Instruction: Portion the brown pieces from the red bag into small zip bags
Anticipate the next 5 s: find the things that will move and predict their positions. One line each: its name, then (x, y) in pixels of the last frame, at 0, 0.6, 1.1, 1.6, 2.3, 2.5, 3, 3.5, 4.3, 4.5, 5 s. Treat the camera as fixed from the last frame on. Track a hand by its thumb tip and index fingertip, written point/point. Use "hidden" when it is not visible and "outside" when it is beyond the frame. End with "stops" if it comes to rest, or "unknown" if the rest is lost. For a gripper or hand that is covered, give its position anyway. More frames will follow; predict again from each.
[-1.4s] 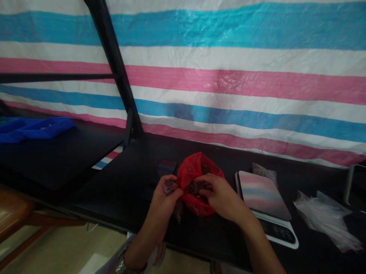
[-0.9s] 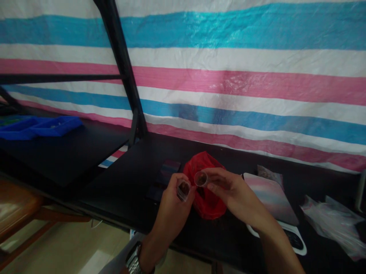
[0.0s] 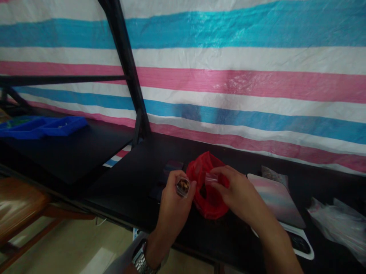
red plastic bag of brown pieces: (208, 185) (208, 185) (208, 185) (208, 185) (215, 183) (216, 182) (215, 185) stops
small clear scoop cup: (211, 180) hidden hidden (224, 181) stops
small clear zip bag: (182, 187) (193, 181) (218, 182) (282, 198) (283, 198) (283, 198) (283, 198) (282, 195) (220, 177) stops
left hand: (194, 180)/(187, 179) (199, 189)/(193, 169) (208, 177)/(212, 165) (204, 181)/(197, 173) (199, 177)/(195, 166) (192, 177)/(187, 165) (206, 196)/(214, 187) (208, 183)/(211, 176) (197, 184)/(203, 183) (197, 184)/(203, 184) (200, 184)/(205, 183)
right hand: (214, 181)/(208, 176) (203, 183)/(198, 182) (226, 175)/(220, 174) (290, 182)/(284, 187) (252, 185)/(235, 175) (259, 178)/(244, 168) (308, 182)/(297, 180) (274, 185)/(276, 175) (224, 177)/(216, 167) (224, 178)/(217, 171) (223, 181)/(220, 170)

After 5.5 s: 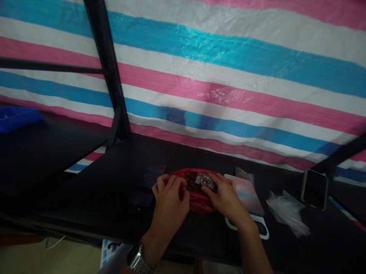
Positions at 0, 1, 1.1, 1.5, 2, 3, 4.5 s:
small clear zip bag: (205, 181) (204, 181) (205, 179) (219, 173) (259, 186) (250, 196) (201, 181)
left hand: (180, 187)/(187, 186) (182, 185)/(189, 185) (182, 185)/(189, 185) (181, 184)/(188, 183) (186, 185)/(191, 183) (186, 188)/(193, 191) (180, 189)/(185, 184)
right hand: (204, 184)/(202, 172) (206, 183)/(201, 173) (206, 183)/(202, 173) (215, 179)/(214, 166) (253, 189)/(250, 173) (274, 182)/(268, 176) (205, 184)/(198, 171)

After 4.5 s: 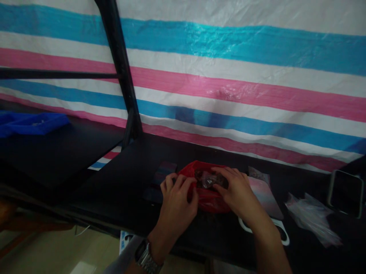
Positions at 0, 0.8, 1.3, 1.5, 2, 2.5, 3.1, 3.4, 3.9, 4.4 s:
small clear zip bag: (213, 180) (215, 178) (255, 177) (260, 189) (262, 194) (262, 194) (262, 194) (257, 190) (225, 172) (203, 183)
left hand: (191, 188)/(196, 183) (189, 188)/(196, 184) (190, 184)/(195, 183) (192, 184)/(197, 183) (204, 183)/(206, 183) (203, 182)/(206, 183) (196, 181)/(200, 183) (195, 182)/(199, 185) (209, 185)/(209, 177) (194, 175)/(203, 172)
right hand: (217, 183)/(209, 169) (219, 182)/(213, 168) (256, 183)/(257, 169) (262, 192)/(260, 179) (301, 186)/(299, 177) (287, 187)/(283, 177) (266, 192)/(263, 179) (259, 193)/(255, 181) (228, 178)/(229, 163) (212, 173)/(209, 168)

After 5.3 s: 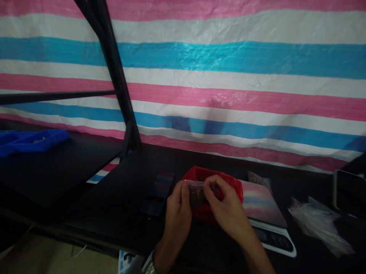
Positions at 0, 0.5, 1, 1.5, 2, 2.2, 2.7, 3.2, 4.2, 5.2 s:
small clear zip bag: (196, 193) (197, 195) (197, 195) (195, 193) (192, 196) (190, 196) (234, 175) (245, 176) stops
left hand: (188, 180)/(194, 190) (191, 181)/(197, 189) (193, 182)/(198, 187) (191, 184)/(195, 186) (189, 187)/(194, 190) (182, 185)/(187, 189) (191, 188)/(197, 190) (204, 200)/(212, 206) (216, 202)/(223, 209) (219, 201)/(210, 212)
right hand: (203, 184)/(202, 189) (200, 185)/(196, 187) (197, 184)/(196, 188) (196, 183)/(195, 188) (191, 187)/(189, 190) (189, 185)/(190, 189) (249, 164)/(246, 166) (264, 168)/(266, 166) (326, 197)/(317, 201) (215, 196)/(211, 191)

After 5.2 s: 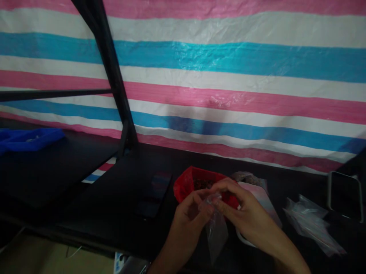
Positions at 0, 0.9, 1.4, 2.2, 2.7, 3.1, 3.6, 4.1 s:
small clear scoop cup: hidden (210, 190) (203, 192) (201, 189) (194, 191) (198, 197) (209, 180) (210, 188)
small clear zip bag: (216, 227) (169, 192) (187, 204) (176, 195) (190, 200) (193, 204) (178, 191) (181, 196)
left hand: (213, 203)/(204, 214) (180, 188)/(168, 193) (190, 200)/(185, 185) (189, 188)/(180, 178) (189, 196)/(187, 175) (199, 205)/(191, 175) (183, 188)/(176, 171) (183, 195)/(178, 175)
right hand: (210, 198)/(206, 193) (210, 192)/(208, 187) (212, 196)/(198, 187) (200, 194)/(192, 185) (200, 199)/(191, 186) (208, 203)/(188, 197) (214, 186)/(201, 172) (216, 193)/(205, 183)

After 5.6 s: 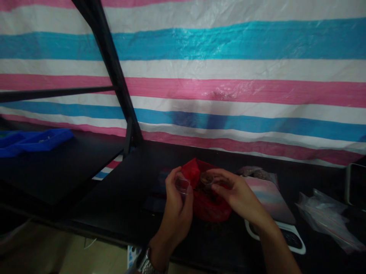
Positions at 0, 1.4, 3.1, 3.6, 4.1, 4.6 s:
small clear scoop cup: (207, 181) (217, 193) (199, 190) (208, 179) (217, 190) (209, 190)
small clear zip bag: (182, 186) (184, 196) (194, 196) (184, 191) (182, 196) (180, 200)
left hand: (187, 185)/(179, 168) (191, 202)/(182, 175) (199, 194)/(191, 171) (193, 188)/(184, 169) (188, 197)/(180, 175) (188, 190)/(178, 178)
right hand: (211, 186)/(203, 174) (227, 200)/(208, 189) (209, 192)/(191, 189) (213, 185)/(196, 180) (226, 196)/(210, 188) (216, 192)/(203, 183)

